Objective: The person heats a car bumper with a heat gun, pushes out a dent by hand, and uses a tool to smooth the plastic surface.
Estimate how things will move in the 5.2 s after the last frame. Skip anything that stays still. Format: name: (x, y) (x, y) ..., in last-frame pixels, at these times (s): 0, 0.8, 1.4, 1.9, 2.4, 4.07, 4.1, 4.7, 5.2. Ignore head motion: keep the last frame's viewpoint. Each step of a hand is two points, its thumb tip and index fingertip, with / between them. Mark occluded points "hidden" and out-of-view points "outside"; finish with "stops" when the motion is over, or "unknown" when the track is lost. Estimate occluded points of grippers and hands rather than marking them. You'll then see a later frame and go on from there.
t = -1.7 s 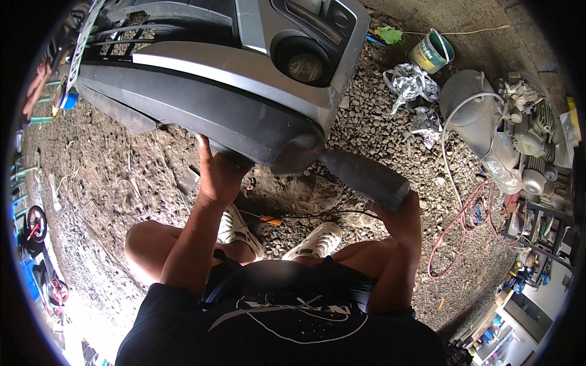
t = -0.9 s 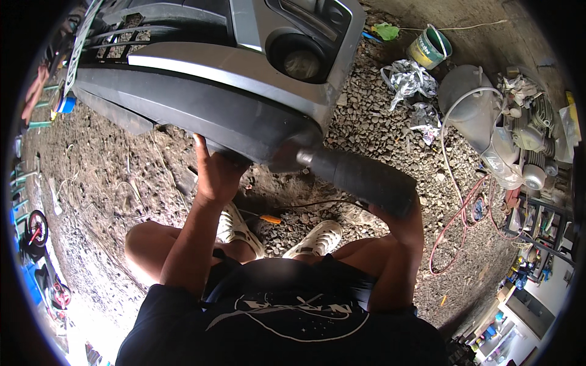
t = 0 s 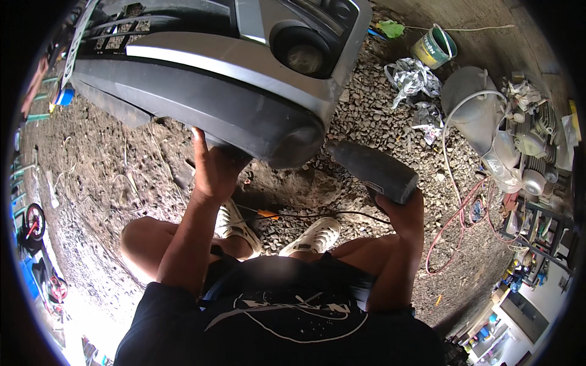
silver and black car bumper: (223, 69) (223, 71) (224, 70) (224, 70) hidden (223, 72) (223, 72) (228, 62) (225, 54)
dark gray heat gun: (377, 171) (377, 170) (376, 171) (376, 171) (376, 172) (383, 166) (382, 166) (407, 179) (374, 186)
right hand: (377, 197)/(387, 181) (378, 196)/(386, 176) (376, 197)/(384, 176) (376, 198)/(385, 178) (376, 199)/(385, 178) (383, 193)/(392, 166) (383, 193)/(391, 167) (401, 183)/(400, 184) (335, 188)/(358, 188)

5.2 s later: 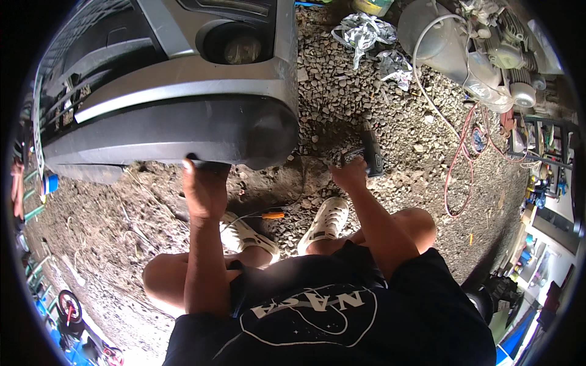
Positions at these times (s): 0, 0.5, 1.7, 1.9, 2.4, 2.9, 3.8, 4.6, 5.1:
silver and black car bumper: (169, 84) (180, 67) (241, 65) (228, 65) (214, 62) (196, 59) (196, 59) (232, 72) (234, 66)
left hand: (184, 161)/(203, 138) (241, 177)/(241, 156) unknown
right hand: (332, 166)/(355, 158) (305, 133)/(281, 134) (279, 165)/(317, 111) (286, 153)/(312, 131) (284, 157)/(317, 127) (282, 157)/(315, 128) (288, 166)/(321, 129) (233, 94)/(241, 62) (240, 78)/(253, 73)

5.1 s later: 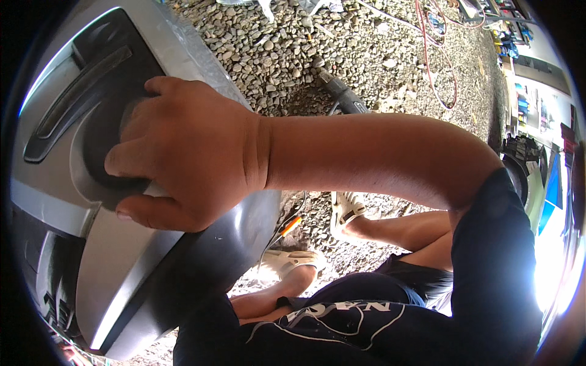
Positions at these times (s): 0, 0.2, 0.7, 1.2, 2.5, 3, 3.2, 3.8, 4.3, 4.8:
silver and black car bumper: (114, 201) (120, 201) (121, 208) (116, 205) (109, 225) (131, 202) (100, 221) (75, 233) (107, 204) (144, 201)
right hand: (134, 212)/(143, 173) (140, 211)/(148, 175) (117, 198)/(125, 162) (140, 189)/(125, 160) (178, 194)/(159, 172) (206, 145)/(198, 131) (198, 143)/(190, 123) (196, 143)/(189, 116) (212, 181)/(195, 146) (316, 83)/(327, 89)

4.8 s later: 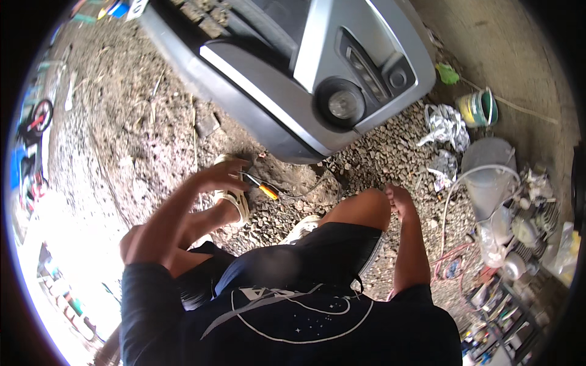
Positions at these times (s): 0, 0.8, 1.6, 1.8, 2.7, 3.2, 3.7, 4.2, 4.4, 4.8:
silver and black car bumper: (293, 69) (301, 41) (315, 27) (320, 10) (304, 17) (302, 15) (303, 11) (304, 14) (307, 10) (308, 7)
dark gray heat gun: hidden (369, 207) (443, 230) (472, 246) (362, 200) (366, 190) (372, 189) (372, 191) (380, 193) (388, 193)
left hand: (246, 186)/(247, 163) (280, 145)/(291, 139) (304, 145)/(308, 143) (318, 134)/(321, 133) (306, 102)/(315, 98) (298, 94)/(306, 94) (298, 94)/(306, 95) (312, 129)/(312, 108) (319, 125)/(314, 99) (316, 110)/(313, 90)
right hand: (385, 183)/(383, 192) (359, 213)/(346, 212) (416, 243)/(424, 238) (439, 267)/(454, 252) (363, 238)/(385, 217) (366, 231)/(390, 213) (368, 234)/(394, 213) (373, 234)/(396, 212) (379, 235)/(403, 215) (388, 233)/(402, 217)

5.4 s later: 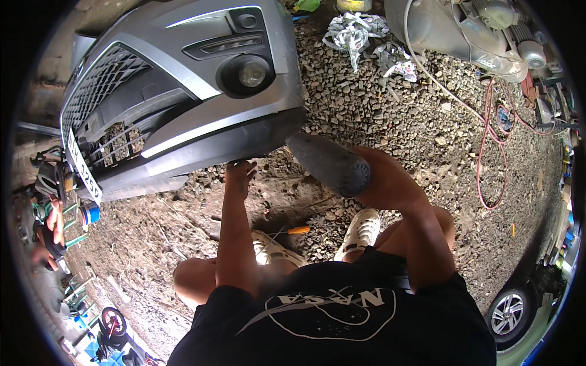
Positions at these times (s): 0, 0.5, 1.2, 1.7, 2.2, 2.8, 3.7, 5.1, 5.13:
silver and black car bumper: (179, 101) (180, 98) (189, 97) (180, 106) (176, 114) (176, 115) (178, 113) (179, 138) (179, 138)
dark gray heat gun: (331, 164) (322, 174) (310, 183) (319, 179) (321, 171) (323, 173) (326, 170) (353, 141) (349, 146)
left hand: (249, 163)/(246, 157) (241, 166)/(211, 124) (240, 159)/(207, 123) (242, 156)/(209, 122) (242, 158)/(213, 121) (241, 156)/(214, 120) (238, 155)/(213, 120) (245, 169)/(236, 159) (246, 174)/(235, 164)
right hand: (352, 189)/(342, 157) (350, 192)/(340, 168) (339, 199)/(332, 176) (348, 193)/(339, 172) (348, 190)/(341, 166) (349, 194)/(342, 166) (350, 190)/(344, 167) (363, 155)/(364, 138) (358, 156)/(359, 139)

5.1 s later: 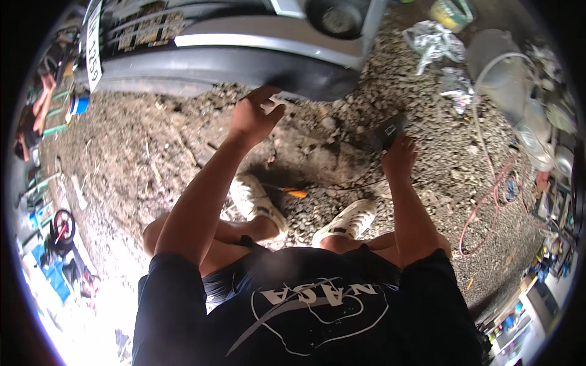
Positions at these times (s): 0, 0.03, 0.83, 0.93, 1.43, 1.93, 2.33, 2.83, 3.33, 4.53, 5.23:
silver and black car bumper: (224, 41) (224, 41) (238, 33) (237, 24) (229, 49) (201, 30) outside outside outside outside outside
orange-handled soldering iron: (294, 193) (294, 193) (298, 179) (304, 179) (349, 153) (353, 153) (370, 146) (372, 134) (367, 138) (369, 94) hidden
left hand: (280, 108)/(273, 93) (277, 113)/(269, 98) (242, 65)/(250, 72) (238, 58)/(249, 64) (206, 73)/(220, 80) (199, 81)/(206, 75) (314, 105)/outside (299, 83)/(345, 0) (300, 85)/(339, 23) (304, 28)/outside (296, 52)/outside
right hand: (391, 149)/(399, 135) (386, 148)/(395, 133) (303, 189)/(299, 174) (306, 188)/(305, 174) (324, 148)/(358, 122) (364, 117)/(349, 113) (382, 111)/(371, 114) (375, 98)/(363, 97) (365, 97)/(358, 106) (337, 75)/(374, 72) (321, 83)/(368, 67)

